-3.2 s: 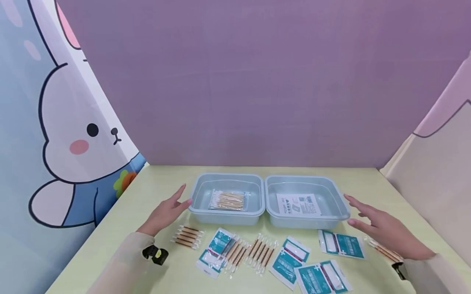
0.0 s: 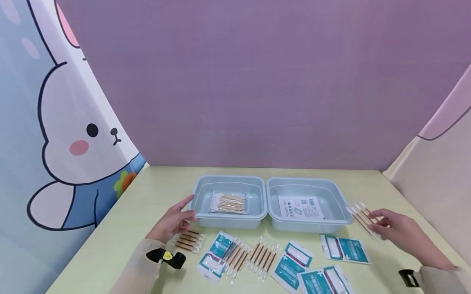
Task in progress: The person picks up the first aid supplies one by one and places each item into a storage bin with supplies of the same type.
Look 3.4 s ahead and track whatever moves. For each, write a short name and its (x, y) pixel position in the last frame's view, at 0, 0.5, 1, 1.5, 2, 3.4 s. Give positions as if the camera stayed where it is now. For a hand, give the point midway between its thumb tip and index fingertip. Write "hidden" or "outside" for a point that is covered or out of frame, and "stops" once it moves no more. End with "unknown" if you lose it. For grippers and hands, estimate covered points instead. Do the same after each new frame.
clear pack of brown cotton swabs: (366, 219) (312, 201) (262, 187) (236, 183) (228, 192) (221, 204)
right hand: (367, 223) (314, 203) (264, 189) (238, 184) (232, 191) (230, 204)

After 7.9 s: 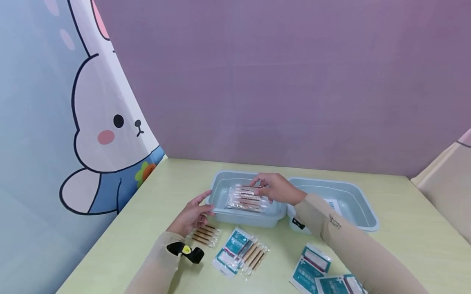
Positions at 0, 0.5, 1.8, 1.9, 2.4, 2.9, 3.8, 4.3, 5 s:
clear pack of brown cotton swabs: (248, 198) (247, 177) (254, 188) (254, 188) (257, 198) stops
right hand: (250, 191) (246, 173) (253, 185) (254, 186) (256, 182) (246, 206) (249, 245) (249, 250) (257, 249)

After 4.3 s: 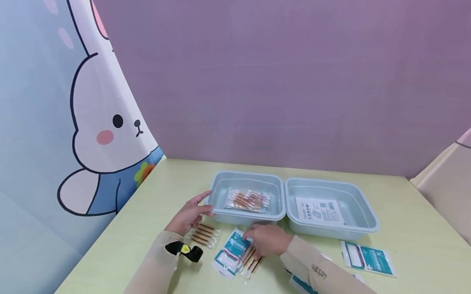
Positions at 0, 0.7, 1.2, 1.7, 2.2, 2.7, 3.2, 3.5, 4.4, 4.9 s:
clear pack of brown cotton swabs: (251, 258) (249, 256) (251, 249) (252, 243) (249, 235) (245, 215) (242, 192) (242, 189) (239, 185) (240, 190)
right hand: (248, 252) (256, 252) (253, 243) (254, 238) (253, 230) (252, 212) (247, 190) (246, 186) stops

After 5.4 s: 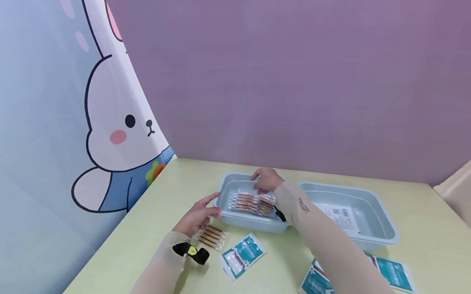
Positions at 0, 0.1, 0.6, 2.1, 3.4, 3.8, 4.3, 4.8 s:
clear pack of brown cotton swabs: (211, 237) (211, 237) (211, 237) (210, 238) (217, 252) (217, 257) (221, 255) (224, 252)
right hand: (250, 185) (247, 187) (237, 204) (217, 242) (229, 252) (227, 256) (233, 257) (232, 255)

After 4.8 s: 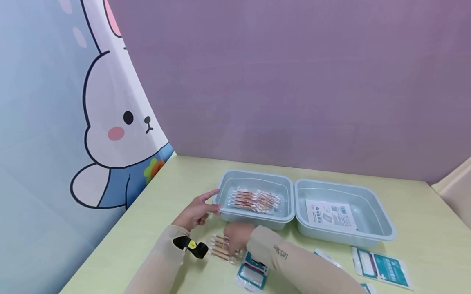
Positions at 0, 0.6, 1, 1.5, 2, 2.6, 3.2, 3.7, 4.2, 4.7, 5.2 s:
clear pack of brown cotton swabs: (223, 248) (226, 240) (237, 241) (249, 217) (251, 196) (248, 182) (246, 182) (245, 187) (245, 191) (244, 194) (242, 196)
right hand: (231, 251) (230, 245) (240, 239) (251, 213) (254, 192) (251, 179) (248, 178) (248, 183) (249, 189) (255, 187) (277, 191)

